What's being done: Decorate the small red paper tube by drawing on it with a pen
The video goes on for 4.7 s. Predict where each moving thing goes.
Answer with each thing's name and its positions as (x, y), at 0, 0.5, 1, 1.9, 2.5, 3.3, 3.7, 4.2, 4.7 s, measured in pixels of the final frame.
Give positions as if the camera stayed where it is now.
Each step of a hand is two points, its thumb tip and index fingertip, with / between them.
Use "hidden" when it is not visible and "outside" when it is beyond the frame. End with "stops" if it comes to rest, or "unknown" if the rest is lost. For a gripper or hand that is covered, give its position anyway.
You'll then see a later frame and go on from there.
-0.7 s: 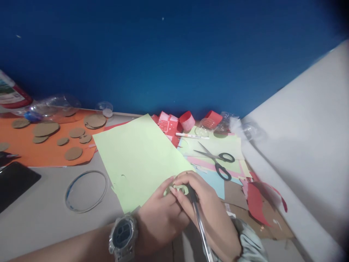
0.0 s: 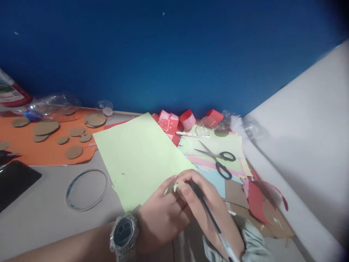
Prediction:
small red paper tube with green trim: (179, 189) (180, 190) (179, 190) (178, 188) (176, 172) (180, 179) stops
black and clear ballpoint pen: (215, 225) (209, 227) (200, 225) (218, 225) (227, 223) (239, 217) (243, 221) (247, 221) (246, 220)
left hand: (188, 207)/(195, 201) (188, 206)/(196, 205) (184, 204)/(193, 203) (185, 204)/(191, 203) (181, 176)/(182, 178) (182, 191)/(180, 193) stops
right hand: (179, 182)/(179, 188) (179, 189)/(175, 187) (177, 188)/(170, 190) (186, 188)/(180, 189) (210, 184)/(207, 183) (199, 182)/(202, 195) (199, 180)/(202, 195) stops

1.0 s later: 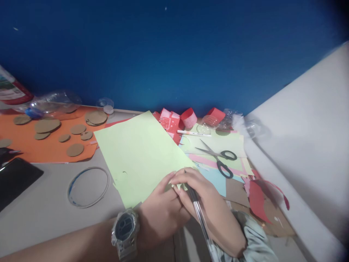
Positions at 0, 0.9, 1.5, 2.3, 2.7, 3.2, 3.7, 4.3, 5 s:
small red paper tube with green trim: (180, 188) (179, 186) (177, 170) (180, 177) stops
black and clear ballpoint pen: (201, 223) (219, 223) (228, 221) (241, 216) (245, 219) (249, 219) (248, 219) (248, 216) (245, 233)
left hand: (185, 202)/(194, 201) (186, 202)/(192, 201) (182, 175)/(183, 176) (183, 190)/(181, 191) (184, 189)/(181, 192) (183, 187)/(180, 191) (183, 188)/(180, 190) (182, 189)/(181, 191) (184, 190)/(184, 188)
right hand: (178, 186)/(171, 188) (188, 186)/(182, 187) (211, 182)/(208, 181) (200, 180)/(203, 193) (200, 179)/(203, 193) (198, 178)/(200, 191) (198, 178)/(201, 191) (195, 180)/(201, 192) (210, 194)/(209, 206)

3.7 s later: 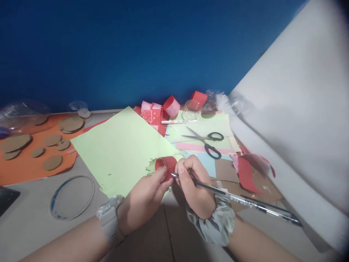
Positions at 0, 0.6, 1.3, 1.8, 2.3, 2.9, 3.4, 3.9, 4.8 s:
small red paper tube with green trim: (166, 167) (166, 168) (166, 167) (167, 171) (166, 168) (171, 176) (166, 169) (168, 170) (170, 173)
black and clear ballpoint pen: (229, 196) (229, 194) (224, 212) (207, 207) (228, 218) (233, 208) (227, 205) (231, 208) (223, 212)
left hand: (170, 179)/(169, 181) (170, 180)/(169, 182) (171, 181)/(172, 178) (171, 180)/(171, 187) (171, 181)/(174, 181) (175, 191)/(182, 194) (169, 177)/(171, 170) (172, 183)/(176, 179) (174, 190)/(181, 178)
right hand: (181, 166)/(185, 178) (179, 169)/(185, 180) (191, 180)/(191, 193) (187, 182)/(187, 194) (187, 180)/(186, 190) (215, 182)/(195, 176) (209, 183)/(188, 174) (210, 181)/(192, 171) (217, 189)/(200, 175)

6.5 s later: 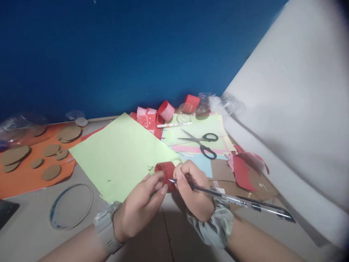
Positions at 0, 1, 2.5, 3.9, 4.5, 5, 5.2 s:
left hand: (168, 184)/(174, 176) (168, 184)/(172, 180) (164, 181)/(171, 185) (165, 180)/(175, 181) (164, 181)/(176, 180) (164, 180)/(173, 184) (160, 172)/(168, 171)

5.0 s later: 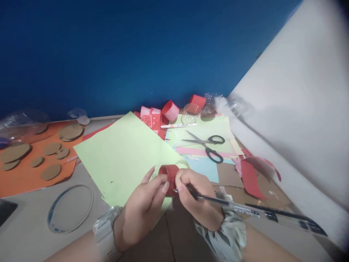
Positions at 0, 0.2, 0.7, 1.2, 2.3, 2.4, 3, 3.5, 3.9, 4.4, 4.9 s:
small red paper tube with green trim: (169, 178) (170, 175) (157, 165) (161, 166) (159, 166) (159, 166) (160, 165) (159, 166) (159, 165) (156, 163) (156, 165)
black and clear ballpoint pen: (237, 208) (236, 214) (212, 213) (215, 194) (214, 193) (214, 193) (216, 194) (216, 197) (216, 198) (219, 210) (220, 216)
left hand: (168, 184)/(178, 189) (164, 175)/(173, 175) (154, 167)/(164, 162) (158, 169)/(165, 166) (158, 169)/(166, 166) (158, 169)/(166, 167) (157, 169)/(165, 167) (158, 169)/(166, 170) (157, 169)/(166, 171) (156, 167)/(160, 162) (152, 166)/(153, 177)
right hand: (179, 180)/(188, 193) (188, 179)/(190, 194) (164, 170)/(170, 174) (167, 169)/(174, 178) (166, 171)/(173, 181) (165, 171)/(173, 182) (166, 172)/(173, 182) (164, 174)/(172, 184) (164, 174)/(173, 184) (173, 179)/(178, 191) (169, 183)/(177, 194)

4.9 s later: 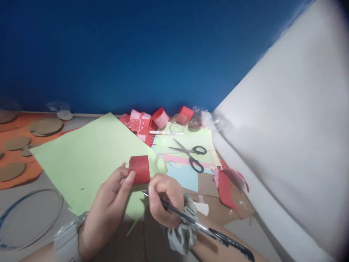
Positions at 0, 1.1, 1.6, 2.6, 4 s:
black and clear ballpoint pen: (194, 223) (190, 203) (189, 201) (192, 203) (192, 210)
left hand: (135, 171)/(135, 182) (139, 174)/(142, 183) (139, 173)/(142, 183) (139, 172)/(138, 185) (141, 172)/(147, 182)
right hand: (150, 190)/(157, 200) (148, 174)/(152, 184) (148, 173)/(153, 183) (147, 177)/(154, 187) (149, 179)/(154, 190)

